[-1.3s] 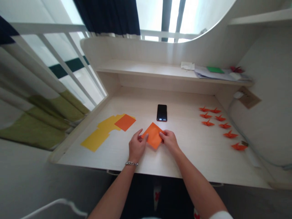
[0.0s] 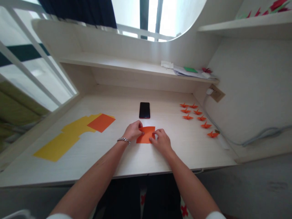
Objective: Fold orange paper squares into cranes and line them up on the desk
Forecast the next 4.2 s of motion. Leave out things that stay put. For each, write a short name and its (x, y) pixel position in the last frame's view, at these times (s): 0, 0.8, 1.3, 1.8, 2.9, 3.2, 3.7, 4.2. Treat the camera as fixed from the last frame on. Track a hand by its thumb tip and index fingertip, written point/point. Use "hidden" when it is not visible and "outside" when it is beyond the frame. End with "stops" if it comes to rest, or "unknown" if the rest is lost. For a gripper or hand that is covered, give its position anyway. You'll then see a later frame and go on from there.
orange origami paper: (146, 135) (144, 125) (146, 124) (147, 126) (147, 126) (147, 126) (147, 127) (147, 129)
left hand: (144, 133)/(143, 129) (144, 126)/(145, 124) (144, 122)/(143, 122) (144, 123)/(144, 122) (145, 123)/(144, 121) (145, 123)/(144, 122) (145, 125)/(145, 123) (145, 126)/(146, 125)
right hand: (151, 139)/(152, 135) (149, 125)/(148, 124) (150, 125)/(148, 121) (151, 124)/(149, 123) stops

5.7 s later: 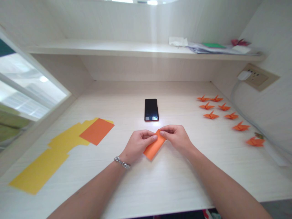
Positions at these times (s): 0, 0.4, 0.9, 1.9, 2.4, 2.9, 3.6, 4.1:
orange origami paper: (155, 145) (155, 145) (155, 145) (155, 147) (156, 141) (156, 140) (155, 136) (158, 132)
left hand: (159, 138)/(159, 138) (159, 138)/(159, 137) (158, 137)/(160, 137) (159, 138)/(159, 140) (157, 135)/(158, 136) (156, 133)/(156, 134) (154, 130)/(154, 132) (156, 133)/(157, 136)
right hand: (161, 133)/(158, 131) (161, 134)/(159, 131) (161, 134)/(158, 132) (160, 135)/(158, 133) (160, 130)/(163, 127) (161, 126)/(160, 129) (155, 132)/(156, 135) (158, 130)/(159, 132)

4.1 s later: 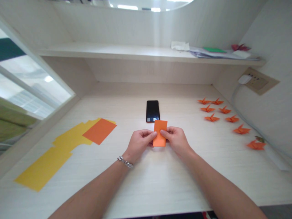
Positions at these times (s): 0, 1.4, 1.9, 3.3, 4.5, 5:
orange origami paper: (160, 133) (159, 132) (159, 131) (156, 135) (153, 133) (161, 145)
left hand: (158, 134)/(158, 137) (158, 134)/(161, 135) (159, 134)/(160, 135) (157, 133)/(157, 130) (149, 127)/(149, 128) (155, 142)/(157, 145)
right hand: (159, 131)/(160, 133) (158, 134)/(160, 134) (158, 134)/(161, 135) (160, 133)/(160, 136) (169, 129)/(167, 130) (165, 134)/(165, 137)

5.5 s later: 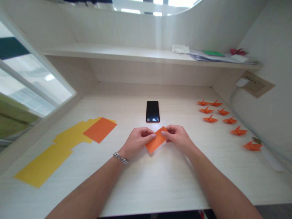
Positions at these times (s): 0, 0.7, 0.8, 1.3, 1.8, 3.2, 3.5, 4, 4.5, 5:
orange origami paper: (156, 141) (152, 144) stops
right hand: (162, 134)/(162, 135) (160, 138)/(158, 136) (160, 138)/(158, 135) (161, 137)/(157, 134) (159, 138)/(157, 137) (159, 138)/(158, 137) (158, 139)/(158, 138) (159, 135)/(161, 128) (158, 134)/(159, 133) (159, 134)/(159, 134)

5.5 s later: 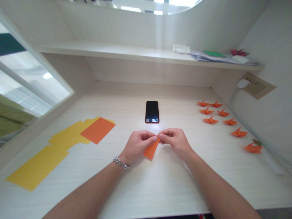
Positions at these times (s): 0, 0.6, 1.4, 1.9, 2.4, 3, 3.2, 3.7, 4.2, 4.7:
orange origami paper: (151, 148) (151, 149) (150, 149) (151, 148) (151, 146) (152, 142) (152, 142) (152, 144) (150, 142) (156, 148)
left hand: (158, 137)/(159, 141) (158, 138)/(158, 141) (158, 139)/(157, 142) (158, 137)/(158, 142) (156, 134)/(154, 142) (156, 135)/(155, 139) (155, 134)/(155, 138) (155, 139)/(155, 143) (153, 135)/(153, 139) (149, 143)/(150, 147)
right hand: (159, 136)/(158, 136) (159, 134)/(159, 137) (160, 132)/(158, 138) (158, 135)/(160, 139) (158, 135)/(158, 138) (159, 132)/(160, 136) (159, 133)/(160, 136) (161, 141)/(158, 144) (161, 135)/(161, 138) (165, 137)/(167, 140)

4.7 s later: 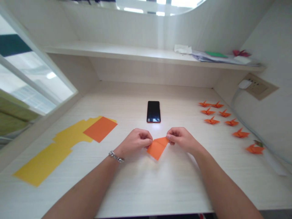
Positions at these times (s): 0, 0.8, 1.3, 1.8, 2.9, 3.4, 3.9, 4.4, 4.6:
orange origami paper: (157, 147) (157, 138) (154, 144) stops
left hand: (150, 142)/(151, 146) (156, 137)/(157, 138) (154, 138)/(156, 137) (156, 137)/(157, 136) (157, 137)/(156, 133) (156, 133)/(155, 131) (157, 138)/(157, 133) (157, 136)/(155, 131) (158, 138)/(156, 133)
right hand: (167, 136)/(168, 140) (161, 136)/(162, 137) (162, 138)/(158, 137) (159, 139)/(157, 138) (157, 142)/(155, 138) (156, 140)/(155, 138) stops

